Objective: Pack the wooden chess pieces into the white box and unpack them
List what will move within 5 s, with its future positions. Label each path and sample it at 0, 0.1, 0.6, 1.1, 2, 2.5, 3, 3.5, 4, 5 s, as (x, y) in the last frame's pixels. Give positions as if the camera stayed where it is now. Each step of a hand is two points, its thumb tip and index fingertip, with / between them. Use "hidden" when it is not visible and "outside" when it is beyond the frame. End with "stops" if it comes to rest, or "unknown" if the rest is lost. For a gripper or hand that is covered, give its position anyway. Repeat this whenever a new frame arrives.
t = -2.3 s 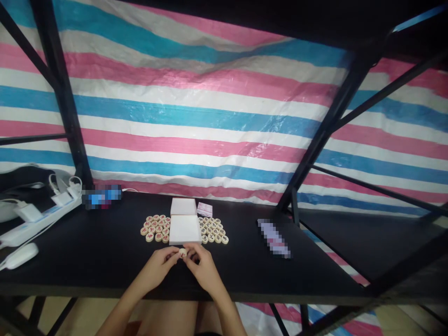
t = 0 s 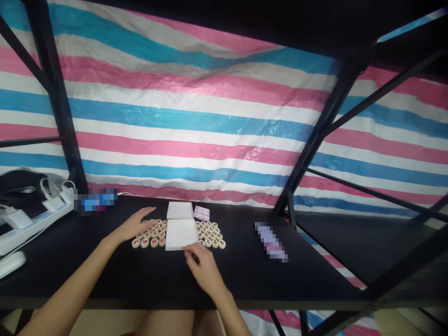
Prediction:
folded white chessboard sheet with red lines: (202, 214) (202, 214) (214, 215) (223, 221) (225, 226) (227, 227) (229, 228) (227, 224) (226, 222) (179, 256)
left hand: (156, 221)/(156, 208) (139, 207)/(144, 208) (136, 216)/(139, 220) (135, 217)/(138, 221) (136, 218)/(138, 222) (136, 217)/(137, 222) (135, 218)/(138, 222) (136, 219)/(139, 223) (137, 219)/(139, 223) (176, 253)/(176, 255)
right hand: (190, 252)/(183, 251) (202, 232)/(196, 231) (219, 214)/(219, 220) (225, 225)/(231, 218) (228, 226)/(232, 225) (233, 222)/(234, 217) (233, 223)/(234, 219) (233, 222)/(231, 222) (230, 222)/(228, 220) (198, 244)/(193, 237)

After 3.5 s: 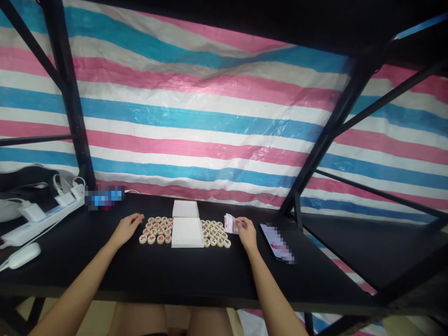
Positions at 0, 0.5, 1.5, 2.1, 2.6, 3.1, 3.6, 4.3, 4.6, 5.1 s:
folded white chessboard sheet with red lines: (232, 224) (231, 222) (185, 253) (185, 249) (185, 252) (182, 254) (191, 255) (188, 252) (189, 252) (186, 246)
left hand: (143, 216)/(145, 220) (143, 216)/(145, 220) (183, 250)/(183, 252) (177, 246)/(179, 252) (181, 252)/(178, 245) unknown
right hand: (238, 222)/(236, 222) (235, 222)/(233, 220) (204, 243)/(199, 236) (199, 248)/(195, 255) (195, 254)/(194, 253) (187, 264)/(185, 257) (193, 256)/(188, 252) (196, 252)/(193, 255) (197, 256)/(191, 253) (206, 260)/(192, 245)

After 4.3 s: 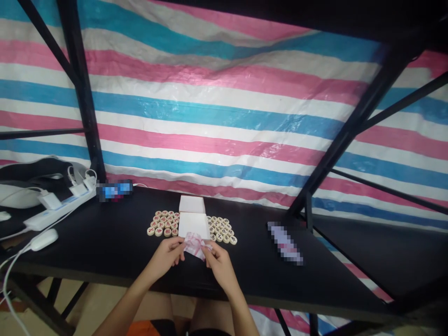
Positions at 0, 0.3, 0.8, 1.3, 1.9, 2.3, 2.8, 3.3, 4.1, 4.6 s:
folded white chessboard sheet with red lines: (195, 245) (197, 246) (194, 240) (195, 227) stops
round wooden chess piece with black character: (233, 240) (233, 240) (233, 240) (233, 240) (234, 239) (236, 237) (191, 248) stops
left hand: (188, 243)/(189, 249) (185, 241)/(189, 244) (184, 242)/(187, 234) (186, 244)/(190, 240) (186, 245)/(191, 242) (185, 244)/(189, 243) (189, 249)/(189, 253) (191, 246)/(188, 251) (190, 250)/(193, 246) (190, 248)/(193, 239)
right hand: (202, 246)/(199, 249) (204, 250)/(198, 247) (212, 255)/(198, 239) (209, 230)/(197, 225) (235, 236)/(229, 230) (233, 240)/(231, 236) (191, 251)/(192, 244) (193, 247)/(191, 249) (194, 246)/(192, 251) (194, 248)/(194, 243)

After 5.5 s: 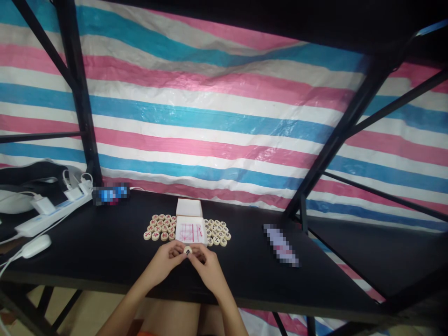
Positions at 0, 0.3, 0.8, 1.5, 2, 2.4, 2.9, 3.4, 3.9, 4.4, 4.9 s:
round wooden chess piece with black character: (188, 251) (188, 253) (190, 253) (186, 253) (186, 251) (187, 250) (198, 221) (202, 220) hidden hidden hidden
right hand: (190, 254)/(187, 251) (190, 257)/(190, 256) (193, 257)/(192, 258) (190, 256)/(188, 255) (189, 253)/(187, 255) (191, 249)/(190, 249) (201, 221)/(201, 222) (205, 218)/(204, 218) (203, 222)/(202, 221) stops

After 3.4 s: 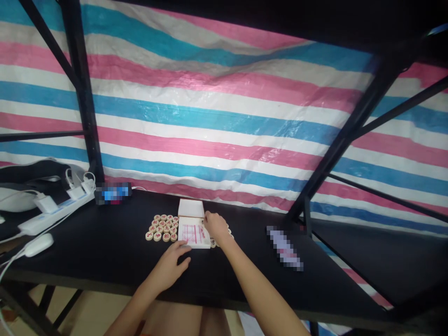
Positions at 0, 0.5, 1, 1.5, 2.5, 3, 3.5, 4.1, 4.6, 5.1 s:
round wooden chess piece with black character: (213, 244) hidden hidden hidden (208, 247) (191, 254) stops
right hand: (207, 219)/(206, 219) (206, 223)/(204, 222) (204, 223)/(201, 222) (203, 223)/(202, 223) (210, 256)/(208, 241) (194, 260)/(192, 250) (194, 257)/(192, 256) (192, 256)/(190, 252) (196, 256)/(193, 255) (193, 258)/(192, 251)

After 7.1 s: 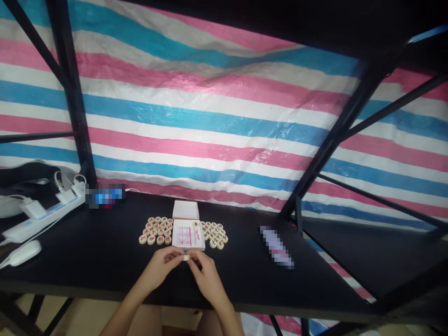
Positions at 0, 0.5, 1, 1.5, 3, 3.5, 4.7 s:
round wooden chess piece with black character: (186, 257) (185, 252) (190, 224) stops
round wooden chess piece with black character: (213, 244) (213, 244) hidden hidden (189, 263) stops
left hand: (185, 258)/(186, 258) (179, 256)/(183, 245) (180, 260)/(186, 246) (181, 259)/(186, 246) (182, 266)/(187, 266) (184, 261)/(189, 258) (184, 262)/(189, 258)
right hand: (189, 259)/(185, 258) (191, 252)/(187, 247) (192, 224)/(192, 223) (195, 223)/(192, 223) (187, 268)/(186, 263) (190, 262)/(185, 257) (190, 261)/(186, 260)

